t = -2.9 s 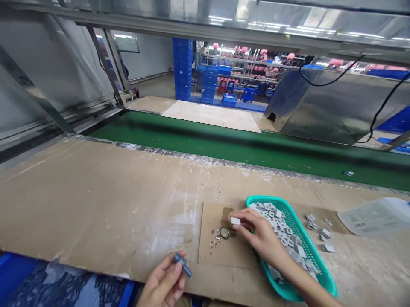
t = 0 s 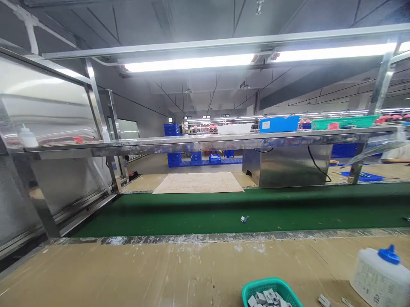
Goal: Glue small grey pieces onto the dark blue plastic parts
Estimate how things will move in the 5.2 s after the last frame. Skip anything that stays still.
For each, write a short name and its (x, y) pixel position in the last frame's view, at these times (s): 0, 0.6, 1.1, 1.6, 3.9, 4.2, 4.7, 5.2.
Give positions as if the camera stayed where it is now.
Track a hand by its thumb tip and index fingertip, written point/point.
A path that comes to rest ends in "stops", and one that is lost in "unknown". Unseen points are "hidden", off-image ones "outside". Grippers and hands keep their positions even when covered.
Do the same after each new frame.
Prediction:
small grey piece: hidden outside outside outside (254, 235) stops
dark blue plastic part: hidden hidden hidden outside (252, 236) stops

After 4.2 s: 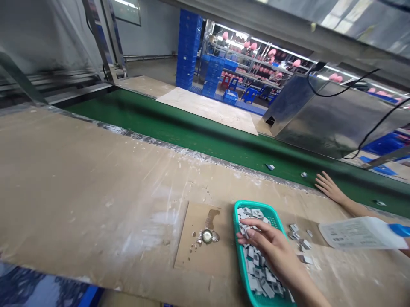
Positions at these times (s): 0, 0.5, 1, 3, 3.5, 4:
small grey piece: (246, 230) (201, 233) (200, 241) (261, 172) stops
dark blue plastic part: hidden hidden (170, 265) (258, 172) stops
small grey piece: hidden hidden hidden hidden (238, 231) (199, 236)
right hand: (248, 228)/(240, 222) (211, 238)/(207, 232) (216, 248)/(219, 236) (244, 226)/(239, 222) (240, 234)/(236, 229) (213, 238)/(204, 232)

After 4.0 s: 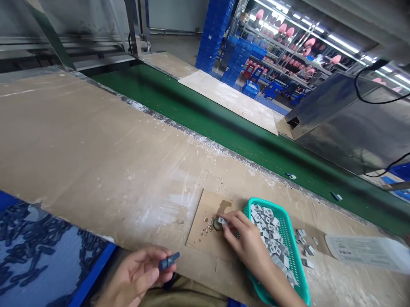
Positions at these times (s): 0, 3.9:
small grey piece: (222, 221) (290, 182)
dark blue plastic part: (168, 262) (288, 180)
left hand: (163, 260)/(167, 258) (143, 274)/(151, 257)

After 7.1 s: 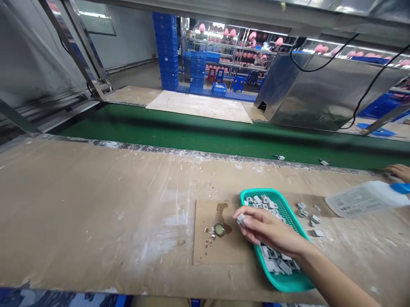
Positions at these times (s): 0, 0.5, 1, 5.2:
small grey piece: (241, 219) (219, 226) (220, 226) (262, 162)
dark blue plastic part: hidden hidden (171, 285) (261, 163)
right hand: (242, 217)/(236, 219) (227, 229)/(217, 226) (226, 228)/(221, 224) (221, 248)/(227, 241)

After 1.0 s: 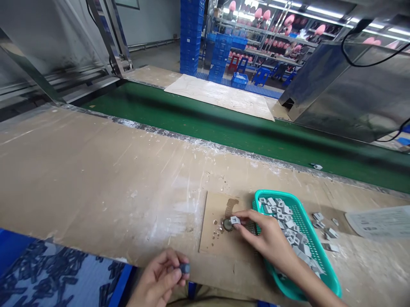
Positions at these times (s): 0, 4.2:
small grey piece: (235, 221) (297, 161)
dark blue plastic part: (184, 269) (294, 163)
left hand: (187, 263)/(178, 265) (217, 257)/(216, 244)
right hand: (238, 223)/(233, 218) (233, 242)/(239, 237)

